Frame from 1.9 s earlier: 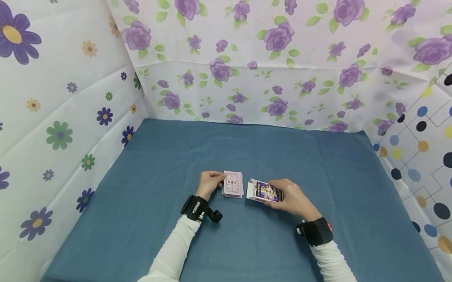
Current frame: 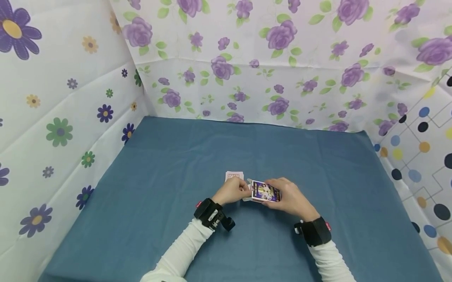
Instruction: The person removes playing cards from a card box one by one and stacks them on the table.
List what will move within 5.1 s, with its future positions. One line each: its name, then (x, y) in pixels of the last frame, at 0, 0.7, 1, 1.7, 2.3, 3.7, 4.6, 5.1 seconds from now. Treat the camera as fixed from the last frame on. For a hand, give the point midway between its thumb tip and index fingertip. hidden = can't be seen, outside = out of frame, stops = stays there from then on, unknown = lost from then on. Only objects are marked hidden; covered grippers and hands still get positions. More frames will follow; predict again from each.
red-backed playing card: hidden hidden (251, 187) (244, 185) (241, 179) (233, 183) (235, 175) (235, 175)
left hand: (247, 194) (248, 194) (247, 193) (235, 187) (230, 174) (225, 172) (251, 188) (248, 199)

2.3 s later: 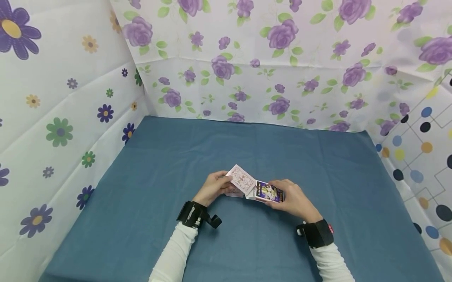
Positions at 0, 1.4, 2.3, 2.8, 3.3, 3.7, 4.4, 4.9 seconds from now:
red-backed playing card: hidden hidden hidden hidden (253, 193) (250, 192) (243, 187) (242, 186)
left hand: (231, 175) (226, 172) (252, 188) (249, 199) (250, 199) (246, 199) (230, 190) (233, 188)

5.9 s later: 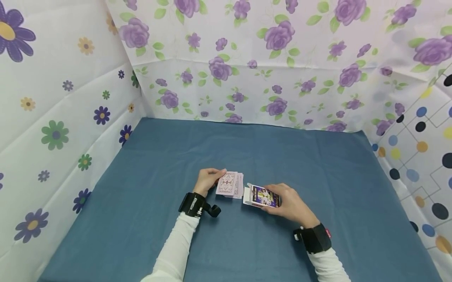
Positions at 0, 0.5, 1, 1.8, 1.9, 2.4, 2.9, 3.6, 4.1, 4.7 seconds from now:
left hand: (223, 171) (221, 172) (222, 174) (221, 176) (222, 176) (238, 178) (248, 198) (246, 204) (245, 202) (241, 193)

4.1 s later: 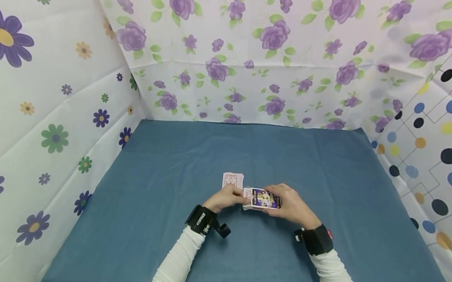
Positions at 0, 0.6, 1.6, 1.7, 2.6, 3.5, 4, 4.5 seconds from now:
red-backed playing card: (248, 196) (242, 191) (236, 178) (233, 177) (232, 184) (232, 179) stops
left hand: (243, 202) (239, 192) (231, 176) (227, 175) (224, 181) (247, 201) (247, 201) (242, 198)

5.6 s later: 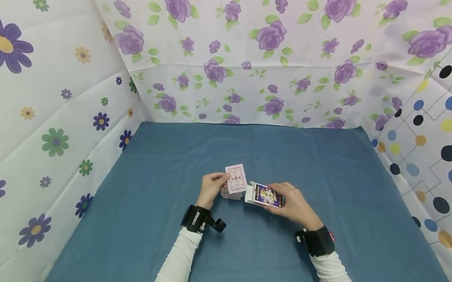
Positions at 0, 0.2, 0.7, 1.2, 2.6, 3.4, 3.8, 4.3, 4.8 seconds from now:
red-backed playing card: (237, 178) (230, 180) (229, 184) (229, 185) (229, 180) (229, 180) (229, 180) (229, 180) hidden
red-backed playing card: hidden hidden hidden hidden hidden (243, 199) (242, 199) (237, 194) (234, 186)
left hand: (227, 174) (222, 175) (220, 179) (221, 178) (244, 205) (242, 205) (241, 200) (228, 192) (222, 179)

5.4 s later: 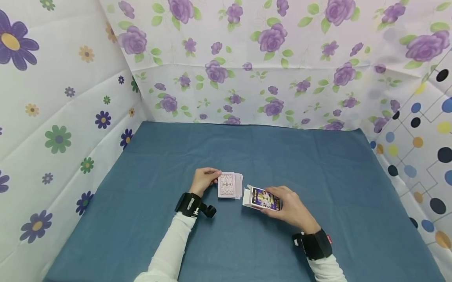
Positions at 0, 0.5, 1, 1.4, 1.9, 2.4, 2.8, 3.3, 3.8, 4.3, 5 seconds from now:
left hand: (218, 171) (222, 171) (221, 171) (227, 172) (246, 196) (244, 198) (244, 201) stops

